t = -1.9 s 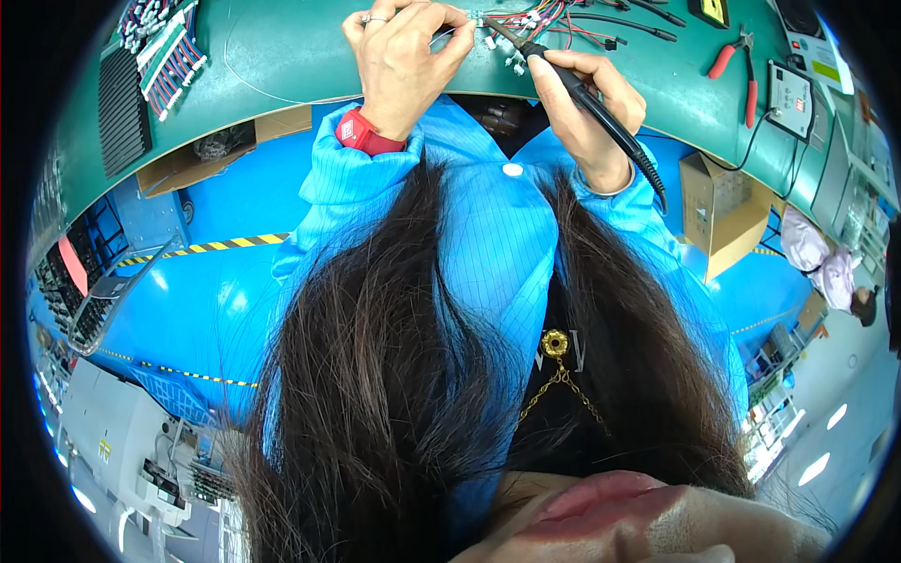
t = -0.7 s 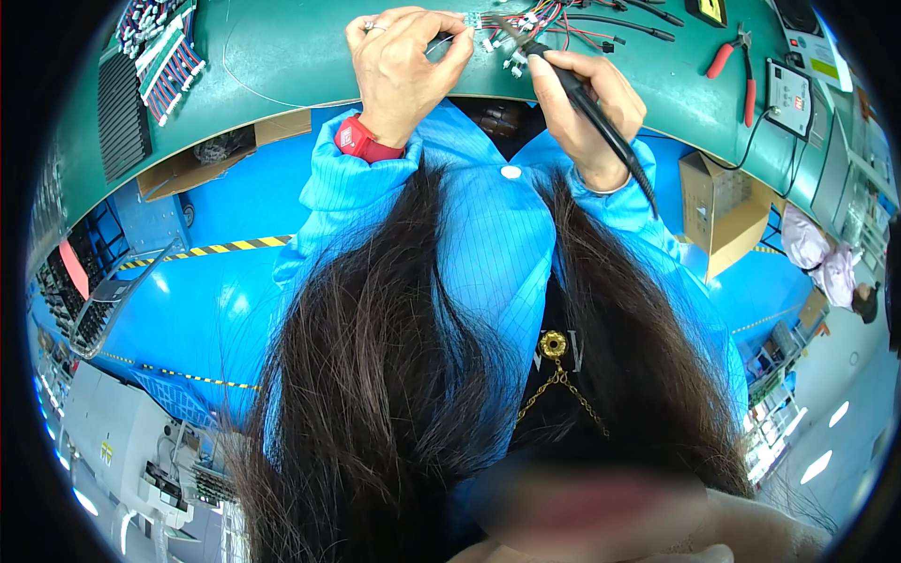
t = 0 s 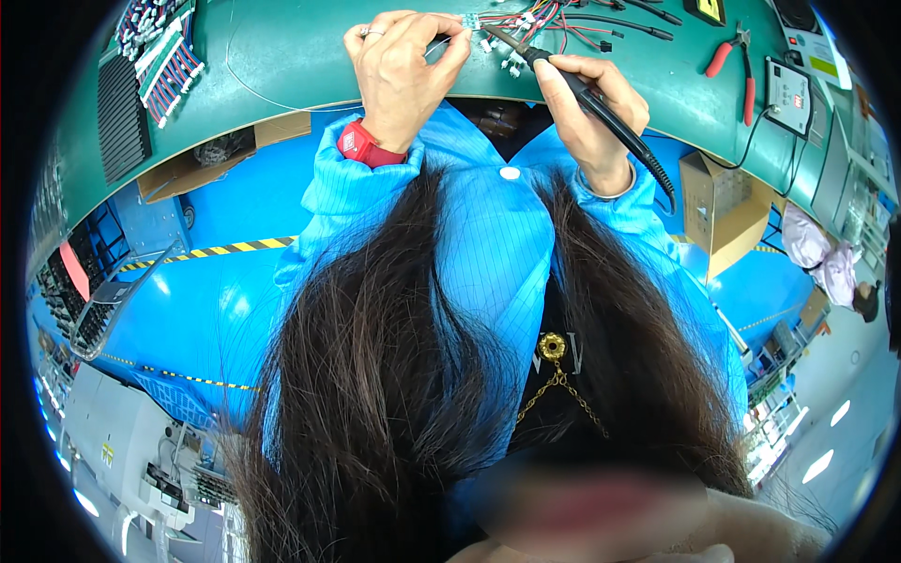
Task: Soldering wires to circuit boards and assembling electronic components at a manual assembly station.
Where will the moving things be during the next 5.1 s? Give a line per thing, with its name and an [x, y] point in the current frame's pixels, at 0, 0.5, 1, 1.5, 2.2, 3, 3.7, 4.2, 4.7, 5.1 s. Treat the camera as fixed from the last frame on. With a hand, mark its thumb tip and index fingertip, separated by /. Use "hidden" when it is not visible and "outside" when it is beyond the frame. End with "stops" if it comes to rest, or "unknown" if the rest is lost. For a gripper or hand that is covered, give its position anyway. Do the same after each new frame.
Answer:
black soldering iron: [574, 87] [573, 87] [572, 84] [592, 86] [569, 91] [591, 96] [570, 91] stops
thin silver solder wire: [253, 91] [255, 93] [255, 90] [259, 88] [303, 93] [260, 79] [249, 81] [251, 83] [243, 84] [251, 81]
left hand: [466, 34]/[460, 32] [471, 35]/[464, 29] [470, 29]/[459, 27] [462, 32]/[457, 29] [518, 94]/[513, 84] [449, 33]/[444, 32] stops
right hand: [538, 69]/[556, 58] [536, 69]/[553, 55] [534, 65]/[551, 52] [557, 68]/[577, 59] [519, 93]/[538, 78] [562, 75]/[572, 67] [539, 70]/[551, 64] stops

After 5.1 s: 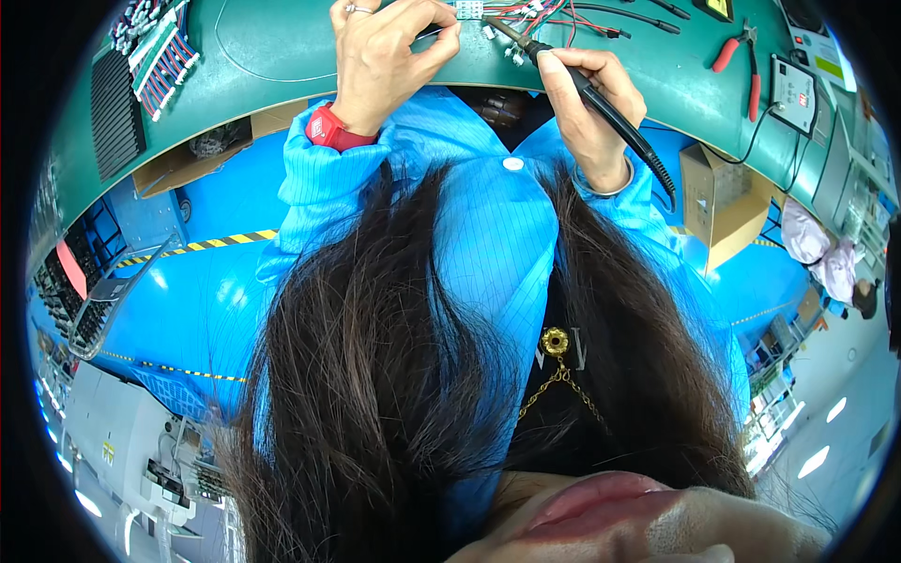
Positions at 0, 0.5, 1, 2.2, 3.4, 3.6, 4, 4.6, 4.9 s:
thin silver solder wire: [246, 70] [248, 69] [248, 77] [245, 70] [256, 57] [245, 55] [255, 60] [228, 62] [242, 60]

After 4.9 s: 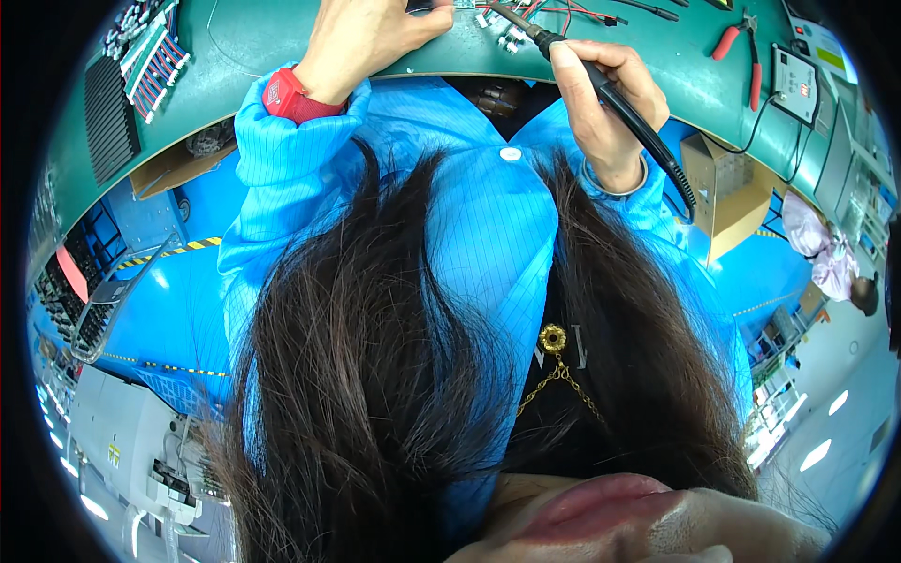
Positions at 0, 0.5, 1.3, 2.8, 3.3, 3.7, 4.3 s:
black soldering iron: [590, 76] [574, 70] [613, 74] [670, 79] [648, 102] [658, 111] [667, 128]
thin silver solder wire: [231, 58] [231, 63] [243, 59] [206, 64] stops
small green circuit board piece with wires: [465, 3] [464, 1] outside [454, 7] [492, 23] [503, 17] [513, 6]
left hand: [445, 6]/[438, 5] [446, 9]/[438, 8] [451, 13]/[446, 9] [432, 16]/[417, 2] [482, 19]/[465, 8] [496, 11]/[495, 12] [496, 3]/[501, 6]
right hand: [551, 52]/[568, 42] [534, 46]/[550, 37] [581, 52]/[607, 52] [668, 66]/[677, 66] [630, 86]/[649, 83] [640, 86]/[655, 85] [651, 107]/[665, 106]

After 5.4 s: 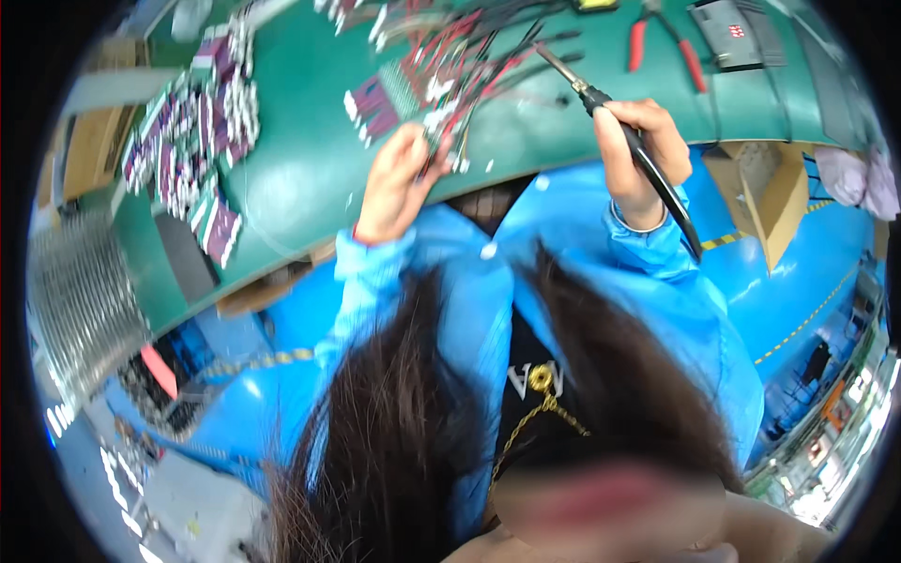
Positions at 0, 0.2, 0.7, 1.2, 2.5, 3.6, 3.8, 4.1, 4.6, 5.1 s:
black soldering iron: [619, 127] [686, 38] outside hidden outside stops
small green circuit board piece with wires: [431, 138] [430, 161] [417, 152] [406, 117] [367, 103] [358, 87] stops
green circuit board strip with black cables: [398, 89] [398, 89] [398, 89] [398, 89] [391, 40] stops
left hand: [415, 145]/[426, 144] [420, 165]/[422, 161] [411, 160]/[404, 152] [401, 128]/[386, 112] [333, 51]/[352, 47] [344, 41]/[361, 38] stops
right hand: [594, 109]/[612, 103] [651, 10]/[660, 11] outside outside [428, 22]/[440, 32] [440, 13]/[439, 34] stops

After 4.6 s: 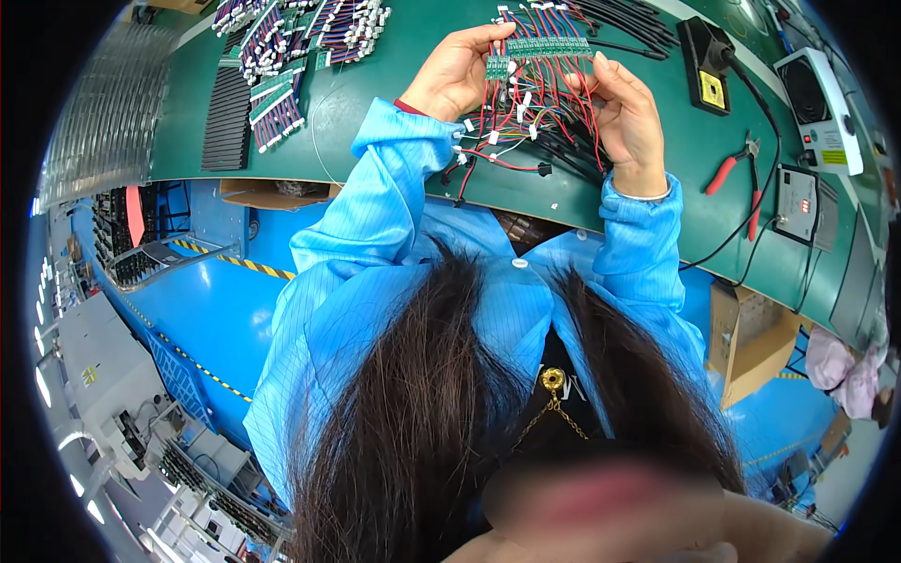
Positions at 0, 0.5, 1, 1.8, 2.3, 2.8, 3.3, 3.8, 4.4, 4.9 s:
green circuit board strip with black cables: [546, 48] [545, 49] [553, 49] [661, 143] [671, 150] [665, 107] [630, 100] [640, 95] hidden outside
left hand: [507, 23]/[521, 30] [506, 27]/[518, 32] [509, 21]/[513, 31] [669, 128]/[653, 112] [682, 136]/[680, 107] [650, 66]/[657, 53] [664, 75]/[660, 56] [622, 44]/outside outside [500, 8]/outside
right hand: [605, 57]/[591, 71] [605, 60]/[589, 71] [603, 67]/[590, 73] [648, 164]/[631, 94] [621, 155]/[633, 99] [613, 141]/[691, 102] [572, 156]/[608, 81] [602, 93]/[603, 75] unknown

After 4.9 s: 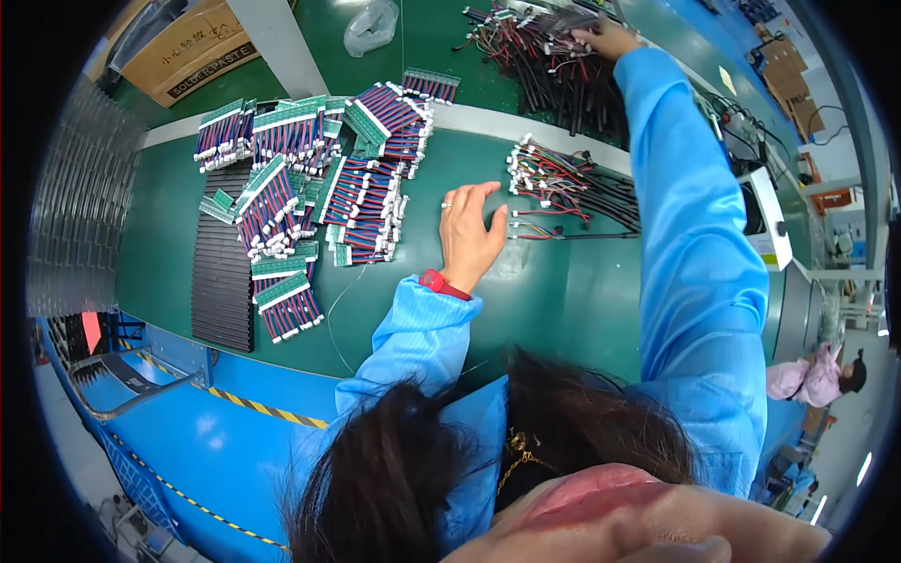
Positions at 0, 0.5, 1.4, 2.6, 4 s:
thin silver solder wire: [328, 321] [328, 321] [333, 345] [351, 356] [351, 356]
circuit board strip with short colored wires: [289, 307] [289, 307] [289, 307] [287, 287] [529, 334]
left hand: [510, 205]/[507, 184] [496, 201]/[492, 185] [447, 333]/[443, 327] [287, 298]/[253, 298] [530, 313]/[522, 292]
right hand: [603, 31]/[622, 12] [601, 76]/[619, 34] [582, 338]/[593, 315] [509, 327]/[510, 307] [566, 243]/[571, 238]

